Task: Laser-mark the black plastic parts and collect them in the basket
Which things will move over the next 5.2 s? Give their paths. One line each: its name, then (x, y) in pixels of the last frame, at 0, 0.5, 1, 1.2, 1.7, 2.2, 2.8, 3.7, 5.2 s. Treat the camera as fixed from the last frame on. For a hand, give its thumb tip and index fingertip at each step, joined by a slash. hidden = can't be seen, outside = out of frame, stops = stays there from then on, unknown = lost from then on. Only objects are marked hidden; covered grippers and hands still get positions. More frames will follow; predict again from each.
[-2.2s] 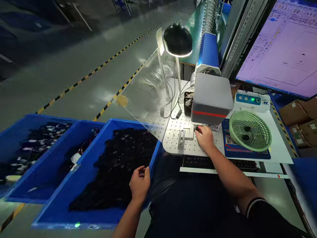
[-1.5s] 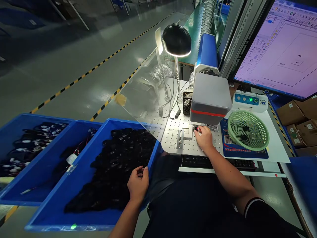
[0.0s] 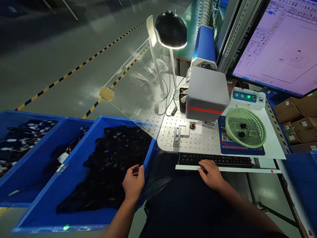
small black plastic part: (193, 125) (193, 125) (193, 125) (193, 125) (193, 125) (205, 128) hidden hidden hidden
small black plastic part: (136, 173) (135, 177) (135, 177) (135, 176) (134, 177) (131, 176) (172, 176) (197, 133) (193, 126)
left hand: (142, 166)/(139, 166) (136, 168)/(134, 169) (136, 169)/(132, 169) (136, 170)/(131, 170) (129, 168)/(130, 172) (129, 167)/(130, 171) (173, 167)/(174, 173) (142, 169)/(127, 165) (142, 169)/(127, 166)
right hand: (200, 169)/(197, 165) (206, 147)/(204, 145) (206, 140)/(204, 140) (206, 140)/(204, 140) (199, 133)/(199, 129) (207, 128)/(206, 127) (178, 177)/(174, 174) (196, 134)/(197, 130) (192, 128)/(193, 127)

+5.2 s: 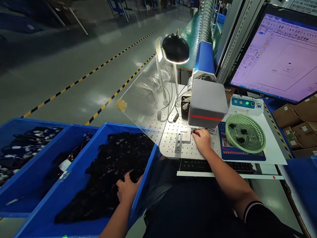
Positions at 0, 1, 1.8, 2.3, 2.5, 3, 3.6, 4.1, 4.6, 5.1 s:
small black plastic part: hidden hidden hidden hidden hidden hidden hidden hidden (169, 172) (177, 183)
handful of black plastic parts: hidden (131, 178) (132, 178) (127, 179) (121, 181) (94, 188) (102, 181) (121, 186) (159, 183) (171, 191)
left hand: (143, 175)/(128, 173) (143, 176)/(128, 173) (141, 174)/(131, 173) (136, 172)/(130, 175) (131, 173)/(125, 178) (78, 185)/(99, 178) (93, 179)/(104, 177) (114, 179)/(123, 176) (155, 174)/(163, 174) (169, 182)/(177, 185)
right hand: (194, 134)/(194, 133) (193, 134)/(194, 133) (206, 174)/(200, 171) (208, 165)/(204, 162) (211, 148)/(209, 145) (212, 145)/(210, 144) (209, 143)/(207, 142) (195, 134)/(194, 133) (218, 143)/(218, 140) (182, 185)/(180, 183)

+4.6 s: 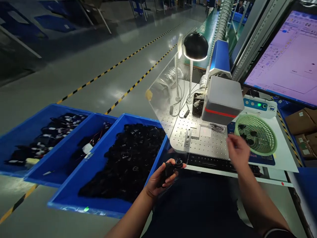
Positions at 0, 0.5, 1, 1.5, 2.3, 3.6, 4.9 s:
small black plastic part: (179, 163) (186, 174) (186, 177) (206, 138) (203, 130) stops
handful of black plastic parts: (169, 172) (180, 181) (181, 184) (149, 165) (146, 166) (146, 166) (143, 171)
left hand: (166, 163)/(173, 165) (179, 172)/(185, 176) (180, 175)/(185, 179) (159, 158)/(156, 159) (154, 160)/(148, 161) (154, 160)/(149, 161) (142, 165)/(143, 166)
right hand: (227, 141)/(227, 138) (191, 177)/(189, 174) (189, 181)/(188, 177) (206, 137)/(209, 140) (203, 133)/(203, 131) (202, 131)/(203, 129) (210, 164)/(207, 161)

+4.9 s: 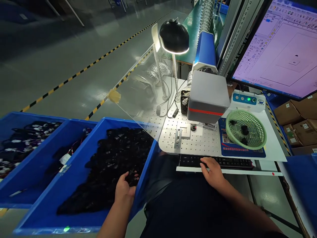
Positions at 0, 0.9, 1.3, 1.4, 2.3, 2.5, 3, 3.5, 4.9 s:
small black plastic part: hidden hidden hidden hidden (166, 170) (175, 172) (195, 133) (193, 129) (194, 128)
handful of black plastic parts: (132, 178) (134, 178) (133, 178) (133, 178) (161, 181) (170, 179) (138, 170) (135, 173) (134, 173)
left hand: (130, 172)/(131, 172) (135, 168)/(139, 170) (133, 168)/(137, 168) (132, 168)/(136, 168) (164, 164)/(170, 171) (173, 163)/(177, 171) (149, 164)/(145, 164) (143, 166)/(137, 166) (141, 166)/(136, 166)
right hand: (203, 164)/(199, 160) (207, 139)/(205, 139) (206, 139)/(204, 138) (206, 138)/(204, 137) (217, 140)/(218, 136) (185, 174)/(177, 171) (195, 134)/(194, 136) (195, 131)/(195, 129) (193, 131)/(195, 127)

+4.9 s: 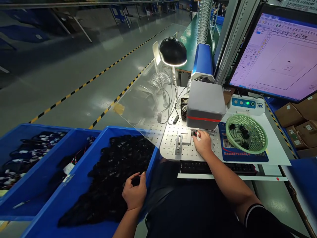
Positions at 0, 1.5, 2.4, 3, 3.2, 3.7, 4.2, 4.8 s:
small black plastic part: (195, 134) (195, 133) (194, 133) (194, 133) (194, 133) (194, 133) (195, 132) (229, 129)
handful of black plastic parts: (136, 180) (136, 181) (135, 180) (133, 180) (133, 180) (132, 180) (145, 184) (162, 191)
left hand: (143, 173)/(138, 174) (143, 173)/(139, 174) (143, 173)/(138, 174) (141, 173)/(135, 172) (140, 173)/(134, 172) (140, 172)/(135, 173) (144, 174)/(144, 171) (159, 168)/(168, 181)
right hand: (194, 136)/(196, 132) (194, 136)/(195, 132) (206, 176)/(202, 170) (210, 143)/(209, 141) (210, 144)/(208, 142) (210, 144)/(208, 143) (196, 135)/(196, 130) (227, 133)/(229, 128)

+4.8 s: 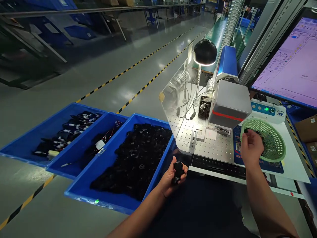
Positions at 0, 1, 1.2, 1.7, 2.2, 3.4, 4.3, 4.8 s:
small black plastic part: (178, 166) (209, 132) stops
handful of black plastic parts: (176, 177) (151, 168) (152, 165) (152, 166) (152, 166) (151, 166) (149, 166) (151, 168)
left hand: (175, 156)/(182, 170) (156, 162)/(154, 164) (158, 162)/(156, 163) (157, 161)/(156, 163) (157, 161)/(156, 164) (157, 161)/(155, 163) (154, 164)/(152, 162) (152, 161)/(150, 164)
right hand: (244, 135)/(246, 130) (209, 132)/(209, 133) (208, 131)/(208, 132) (209, 133)/(209, 132) (208, 133)/(209, 132) (209, 134)/(209, 131) (215, 173)/(211, 168) (222, 156)/(219, 154)

